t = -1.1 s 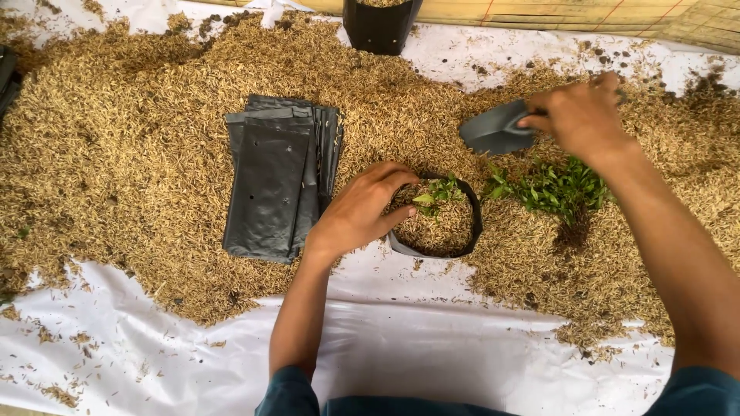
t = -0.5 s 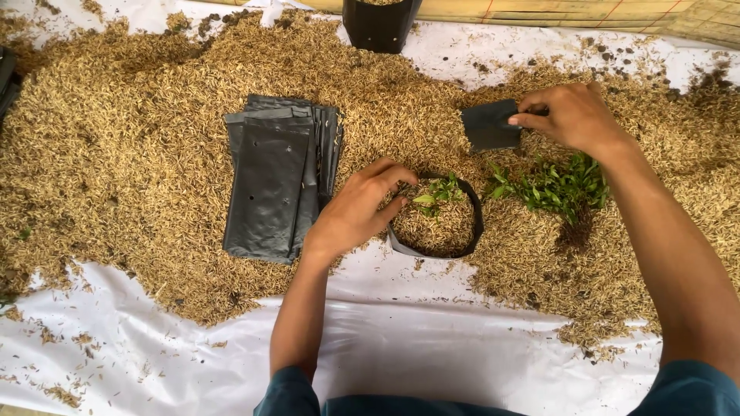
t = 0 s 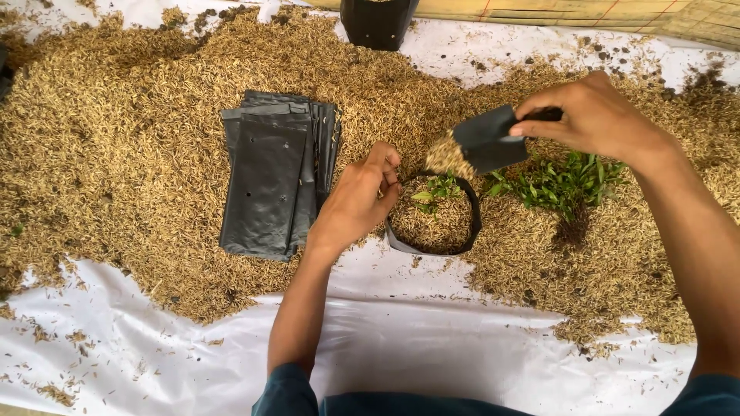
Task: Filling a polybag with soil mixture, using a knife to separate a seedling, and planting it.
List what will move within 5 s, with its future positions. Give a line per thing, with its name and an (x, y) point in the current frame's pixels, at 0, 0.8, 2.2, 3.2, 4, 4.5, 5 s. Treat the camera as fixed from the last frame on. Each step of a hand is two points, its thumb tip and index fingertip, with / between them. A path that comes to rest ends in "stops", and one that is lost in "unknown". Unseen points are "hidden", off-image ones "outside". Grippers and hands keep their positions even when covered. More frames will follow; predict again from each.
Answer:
dark garden trowel: (506, 134) (539, 112) (528, 191) (533, 141) (462, 139) stops
bunch of green seedlings: (558, 190) (558, 190) (558, 190) (558, 190) (558, 190) (570, 173) (592, 181)
left hand: (388, 192)/(400, 172) (410, 194)/(414, 185) (430, 209)/(434, 188) (439, 223)/(443, 169) (434, 226)/(440, 170) (437, 227)/(439, 170) (427, 224)/(432, 169)
right hand: (522, 135)/(513, 123) (544, 115)/(553, 98) (544, 189)/(537, 171) (549, 147)/(556, 148) (499, 188)/(508, 155) (582, 172)/(586, 161) (499, 165)/(495, 135)

